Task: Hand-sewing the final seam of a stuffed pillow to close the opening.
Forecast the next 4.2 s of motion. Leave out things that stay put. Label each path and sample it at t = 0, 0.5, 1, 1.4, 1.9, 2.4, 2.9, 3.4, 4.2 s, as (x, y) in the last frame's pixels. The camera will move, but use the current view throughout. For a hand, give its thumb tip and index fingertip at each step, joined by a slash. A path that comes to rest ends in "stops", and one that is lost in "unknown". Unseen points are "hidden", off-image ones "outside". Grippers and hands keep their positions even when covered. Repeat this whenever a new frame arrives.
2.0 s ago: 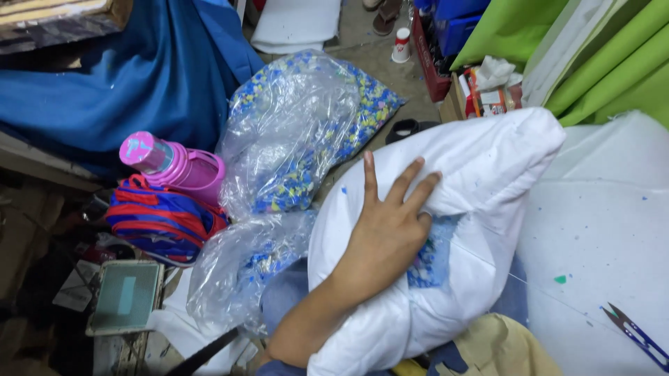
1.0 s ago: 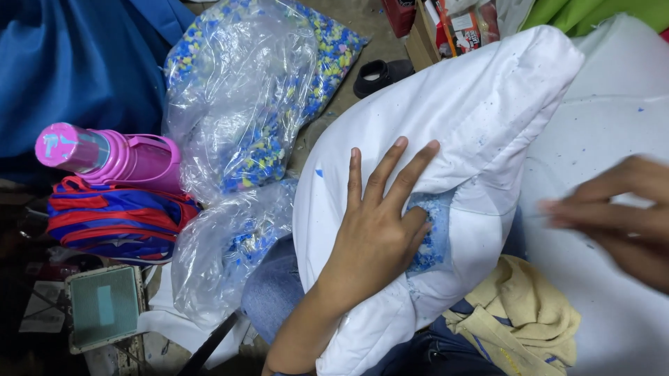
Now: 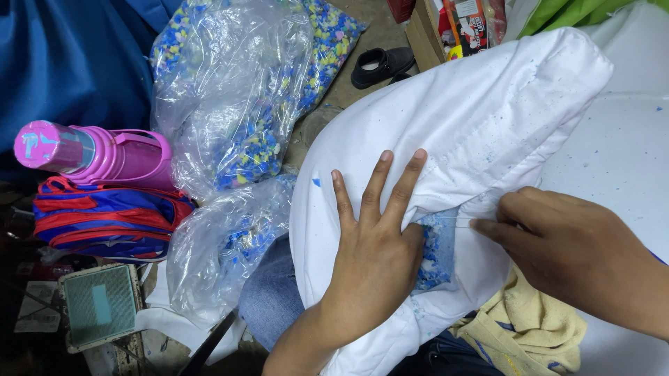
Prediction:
white stuffed pillow: (434, 188) (433, 185) (429, 186) (425, 189) (425, 192) (420, 192) (415, 190) (406, 195) (408, 198)
sewing needle with thread: (465, 223) (462, 229) (456, 233) (450, 236) (445, 243) (438, 239) (434, 232) (430, 225) (430, 220)
left hand: (419, 231)/(404, 259) (430, 235)/(413, 258) (431, 214)/(420, 227) (416, 226)/(400, 251) (419, 230)/(404, 245) (420, 233)/(412, 249) (426, 229)/(412, 244) (400, 214)/(402, 214) (416, 218)/(416, 209)
right hand: (488, 231)/(507, 238) (490, 239)/(502, 242) (472, 238)/(464, 236) (463, 239)/(456, 230) (454, 239)/(451, 239) (442, 236)/(441, 235) (436, 228)/(439, 226) (434, 221)/(433, 222) (437, 215)/(442, 212)

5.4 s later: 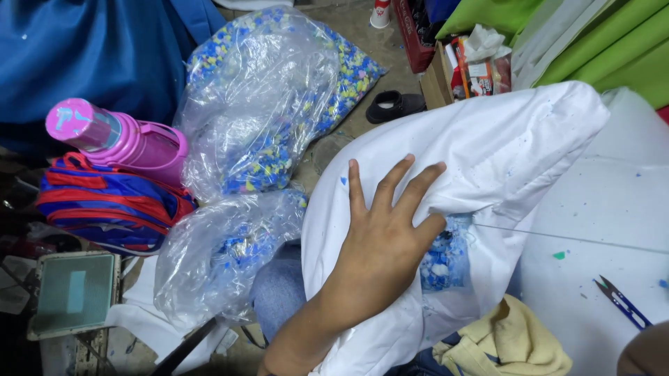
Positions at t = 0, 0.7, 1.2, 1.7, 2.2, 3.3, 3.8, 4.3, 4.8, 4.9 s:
white stuffed pillow: (437, 212) (444, 207) (447, 205) (451, 199) (458, 195) (453, 196) stops
sewing needle with thread: hidden hidden (464, 275) (476, 250) (482, 239) (461, 249) (461, 253) (456, 255) stops
left hand: (410, 228)/(429, 228) (436, 227)/(427, 255) (443, 233)/(425, 254) (439, 236)/(423, 261) (448, 237)/(447, 236) (437, 225)/(424, 250) (434, 233)/(427, 241) (437, 241)/(429, 252) (438, 239)/(433, 242) (434, 246)/(433, 250)

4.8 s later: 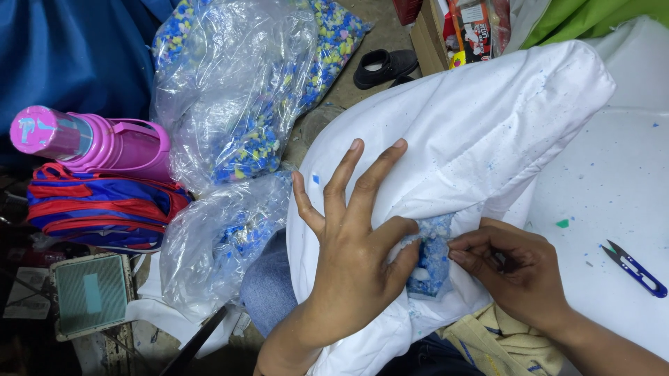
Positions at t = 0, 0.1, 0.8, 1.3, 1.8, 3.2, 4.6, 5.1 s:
white stuffed pillow: (431, 192) (431, 192) (426, 192) (421, 187) (418, 192) (400, 198) (417, 214) (409, 218)
sewing needle with thread: (445, 248) (446, 247) (438, 244) (434, 237) (436, 241) (418, 231) hidden hidden
left hand: (417, 242)/(410, 247) (414, 249)/(411, 256) (419, 238)/(407, 251) (411, 245)/(399, 223) (398, 235)/(385, 247) (399, 218)/(390, 232) (444, 250)/(439, 256) (369, 245)/(405, 237)
right hand: (454, 255)/(450, 249) (455, 253)/(452, 248) (442, 245)/(443, 243) (442, 231)/(441, 234) (445, 245)/(443, 239) (425, 230)/(426, 228) unknown

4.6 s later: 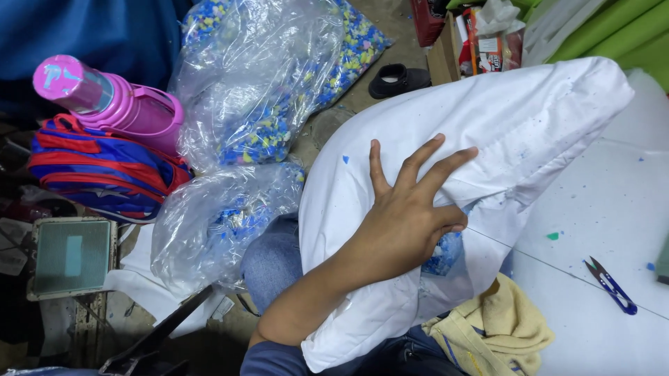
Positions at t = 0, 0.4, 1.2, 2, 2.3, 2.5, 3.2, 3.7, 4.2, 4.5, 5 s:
white stuffed pillow: (439, 193) (435, 192) (444, 184) (456, 179) (456, 178) (457, 177) (455, 177) (457, 173) (456, 175) (454, 177) (452, 169)
sewing needle with thread: hidden hidden (473, 245) (473, 218) (468, 218) (454, 224) (462, 227) (456, 224) (450, 227) (449, 227) (439, 219)
left hand: (459, 227)/(455, 232) (394, 214)/(430, 208) (425, 205)/(434, 207) (443, 227)/(426, 245) (447, 227)/(434, 243) (452, 229)/(448, 235) (436, 200)/(421, 229) (433, 205)/(420, 226) (433, 213)/(415, 229) (433, 211)/(417, 229) (425, 205)/(438, 189)

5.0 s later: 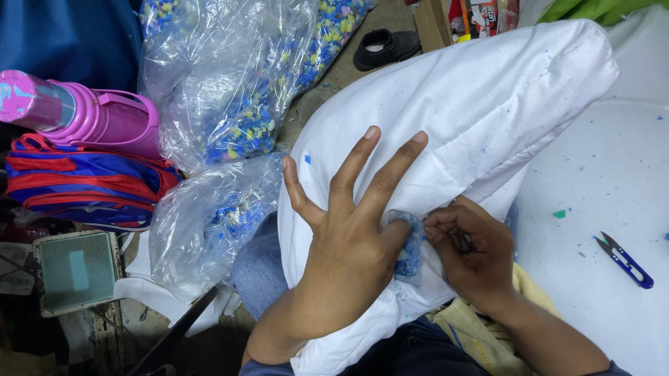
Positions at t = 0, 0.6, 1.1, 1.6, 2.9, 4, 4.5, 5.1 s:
white stuffed pillow: (423, 178) (418, 177) (421, 173) (426, 182) (412, 192) (417, 208) (424, 205) (428, 198)
sewing needle with thread: (421, 222) (421, 217) (419, 213) (430, 227) (496, 174) hidden hidden (570, 224)
left hand: (397, 221)/(408, 203) (400, 219)/(379, 244) (387, 206)/(389, 217) (391, 215)/(392, 239) (401, 196)/(401, 210) (439, 233)/(438, 239) (429, 238)/(431, 246) (420, 251)/(394, 263)
right hand: (427, 224)/(425, 228) (429, 216)/(424, 218) (430, 212)/(426, 215) (438, 229)/(438, 225) (552, 191)/(544, 180) unknown

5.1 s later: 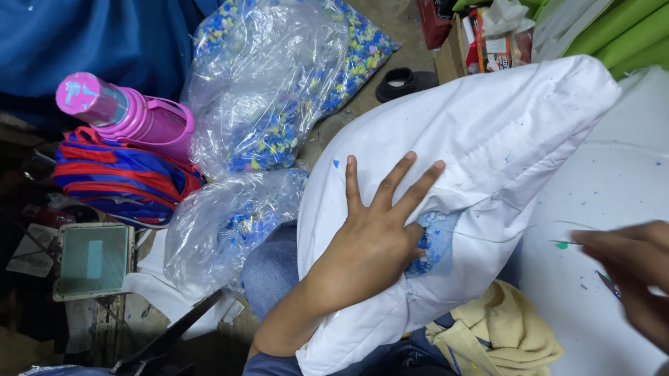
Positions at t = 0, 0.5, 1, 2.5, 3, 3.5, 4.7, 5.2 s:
white stuffed pillow: (434, 201) (437, 189) (449, 186) (434, 183) (433, 183) (434, 178) (432, 183) (429, 182)
sewing needle with thread: (562, 242) (443, 268) (442, 255) (446, 224) (442, 225) (444, 224) (441, 236) (436, 234)
left hand: (423, 248)/(399, 255) (415, 225)/(398, 251) (418, 235)/(406, 246) (435, 237)/(414, 236) (435, 242)/(407, 232) (403, 217)/(425, 198) (408, 218)/(417, 224) (409, 219)/(416, 226)
right hand: (593, 255)/(578, 238) (472, 282)/(453, 272) (470, 259)/(461, 254) (469, 228)/(464, 230) (471, 222)/(449, 223) (471, 218)/(452, 221) (450, 231)/(447, 233) (444, 229)/(443, 231)

